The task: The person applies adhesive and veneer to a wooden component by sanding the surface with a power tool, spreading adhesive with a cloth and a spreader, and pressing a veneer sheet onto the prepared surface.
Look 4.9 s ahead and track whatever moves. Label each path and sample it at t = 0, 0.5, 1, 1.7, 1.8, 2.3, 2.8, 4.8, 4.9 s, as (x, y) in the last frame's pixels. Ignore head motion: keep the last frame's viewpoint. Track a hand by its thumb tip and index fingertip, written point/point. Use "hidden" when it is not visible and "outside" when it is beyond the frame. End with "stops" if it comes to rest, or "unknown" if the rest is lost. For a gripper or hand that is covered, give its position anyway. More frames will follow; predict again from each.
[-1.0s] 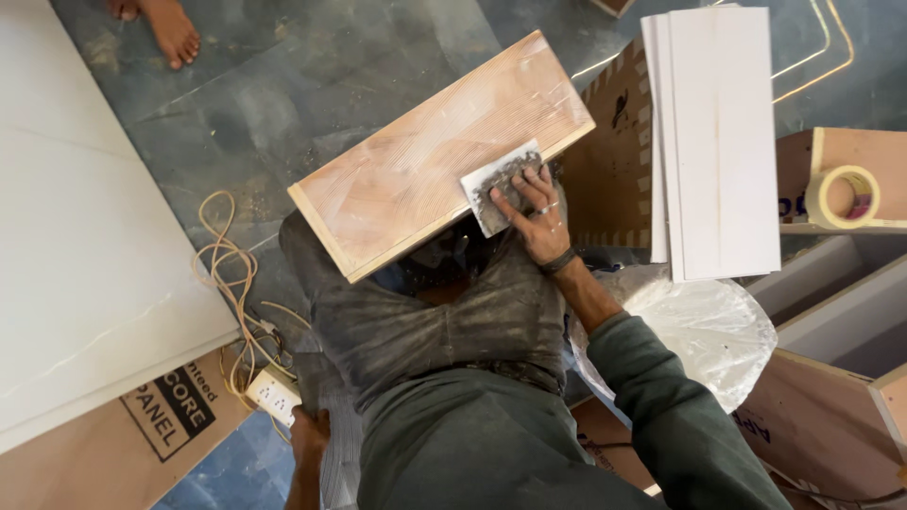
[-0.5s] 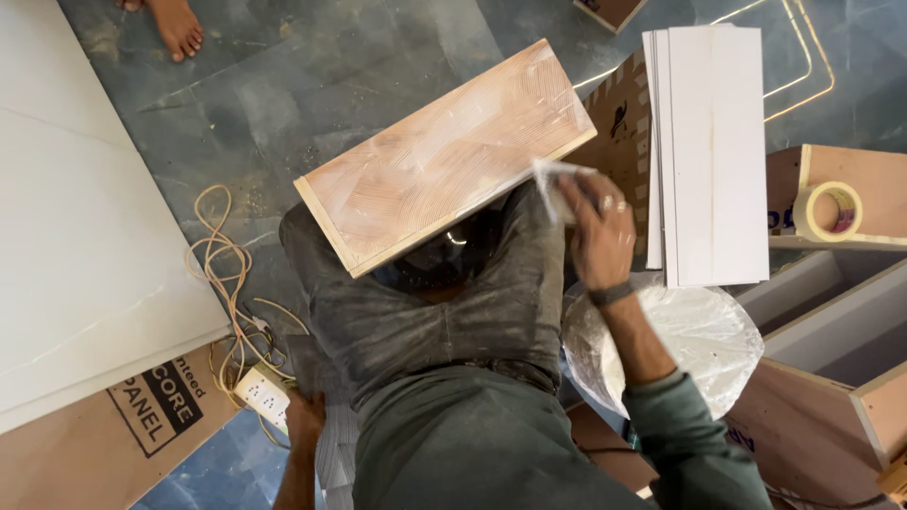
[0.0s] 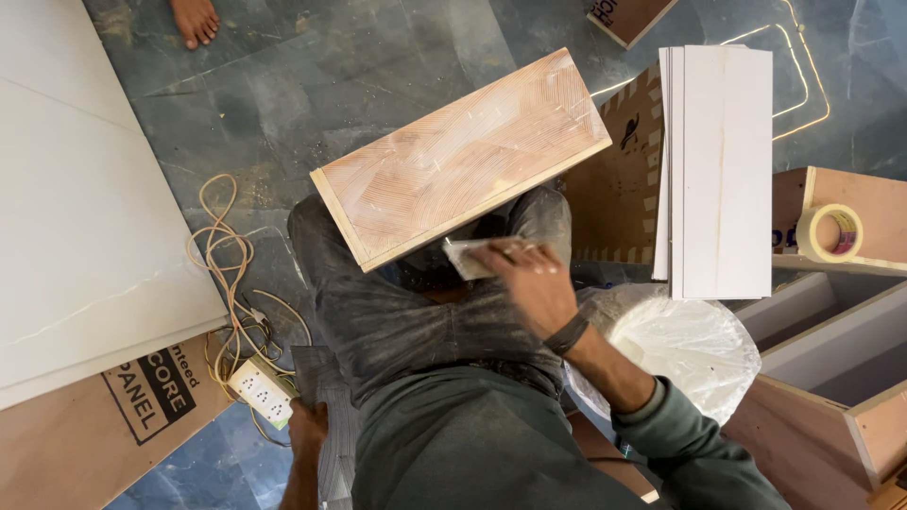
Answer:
flat notched adhesive spreader: (475, 258) (522, 186) (560, 123) (487, 191) (475, 180) (485, 134) (682, 309) (680, 467) (680, 467)
grey veneer sheet with combed adhesive lines: (330, 422) (332, 430) (334, 426) (333, 423) (332, 417) (336, 414) (331, 416) hidden (292, 373)
right hand: (514, 255)/(485, 235) (538, 216)/(516, 187) (575, 151)/(575, 140) (532, 211)/(496, 189) (519, 194)/(492, 175) (522, 144)/(489, 128) (665, 333)/(665, 319) (887, 328)/(876, 317) (865, 286)/(855, 272)

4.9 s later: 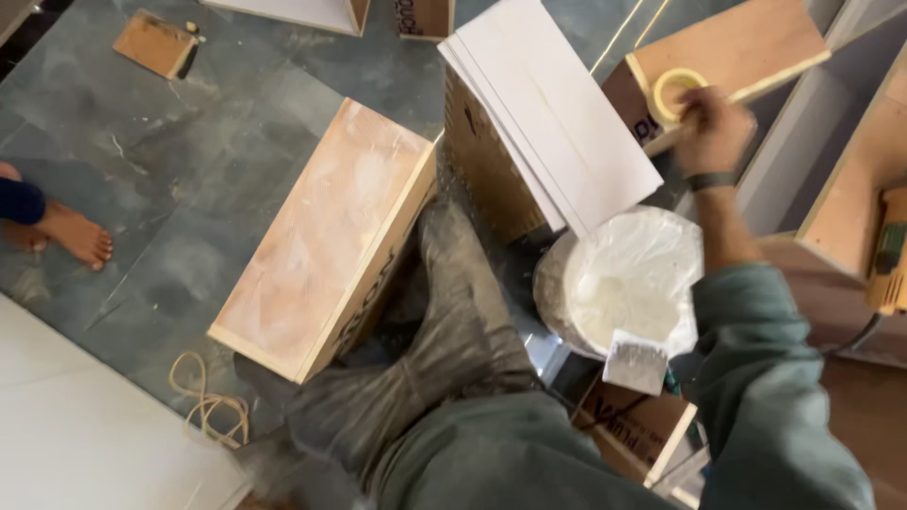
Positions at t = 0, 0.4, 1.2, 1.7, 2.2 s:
grey veneer sheet with combed adhesive lines: (295, 475) (171, 469) (226, 349) (252, 325) (266, 303)
left hand: (225, 472)/(172, 486) (125, 487)/(72, 487) (122, 408)/(29, 366) (157, 414)/(132, 359) (178, 395)/(152, 347)
right hand: (700, 122)/(684, 115) (453, 242)/(429, 236) (347, 327)/(329, 285) (368, 306)/(349, 266) (398, 297)/(385, 275)

